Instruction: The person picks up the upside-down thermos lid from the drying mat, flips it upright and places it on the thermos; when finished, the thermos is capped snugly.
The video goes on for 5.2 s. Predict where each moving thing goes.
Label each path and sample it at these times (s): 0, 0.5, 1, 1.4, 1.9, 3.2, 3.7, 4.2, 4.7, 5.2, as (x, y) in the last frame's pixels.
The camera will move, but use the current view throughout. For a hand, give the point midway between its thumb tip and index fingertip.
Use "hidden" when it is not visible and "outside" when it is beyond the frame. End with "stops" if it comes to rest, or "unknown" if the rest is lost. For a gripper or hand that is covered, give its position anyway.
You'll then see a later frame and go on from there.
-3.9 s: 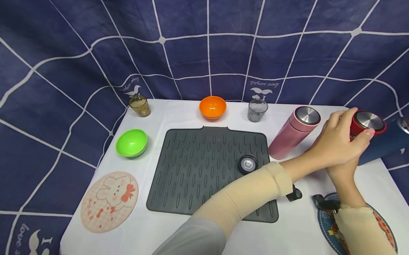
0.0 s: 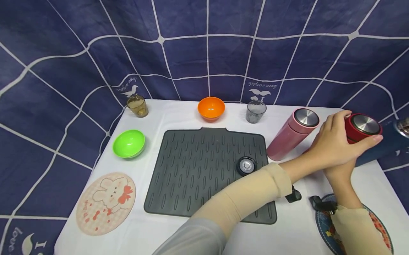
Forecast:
left hand: (368, 124) (368, 123) (371, 125) (368, 126) (368, 130) (368, 132) (366, 129) (367, 131) stops

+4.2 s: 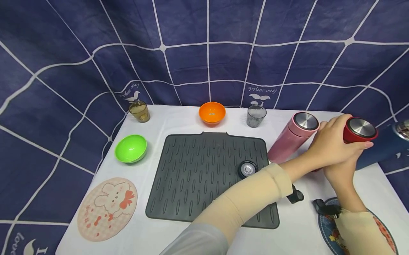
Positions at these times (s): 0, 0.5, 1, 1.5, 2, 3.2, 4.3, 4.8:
left hand: (367, 132) (366, 133) (367, 134) (368, 134) (368, 132) (366, 132) (361, 130) (359, 177)
right hand: (342, 139) (339, 140) (335, 140) (338, 139) (339, 141) (336, 140) (335, 150) unknown

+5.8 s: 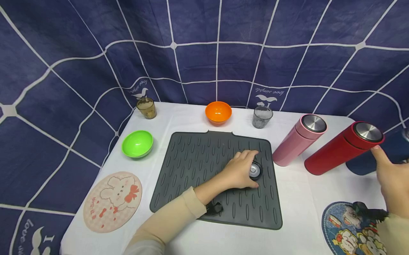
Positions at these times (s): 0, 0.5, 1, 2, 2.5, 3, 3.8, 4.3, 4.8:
dark blue thermos lid: (254, 171) (254, 171) (257, 166) (387, 157) hidden hidden outside outside outside
dark blue thermos body: (388, 152) (388, 153) (387, 158) outside (386, 157) (365, 163) (364, 161) (363, 163) (360, 164)
left hand: (258, 170) (255, 171) (258, 168) (405, 163) outside outside outside outside outside

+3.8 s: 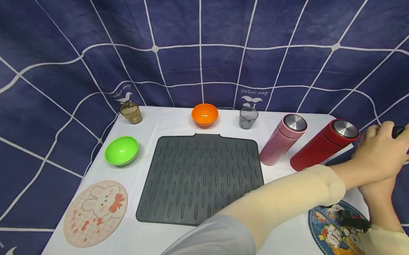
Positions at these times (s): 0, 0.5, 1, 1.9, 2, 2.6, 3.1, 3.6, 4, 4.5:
dark blue thermos lid: (399, 132) (403, 141) (401, 142) (400, 139) (402, 140) (403, 141) (401, 141) (399, 142) stops
dark blue thermos body: (343, 158) (341, 160) (339, 161) (338, 161) (339, 162) (337, 160) (335, 162) stops
left hand: outside (406, 146) (406, 141) (405, 142) (404, 141) (404, 145) (404, 140) (403, 142) (401, 138) (397, 141)
right hand: (367, 150) (368, 152) (376, 152) (375, 152) (373, 152) (377, 152) stops

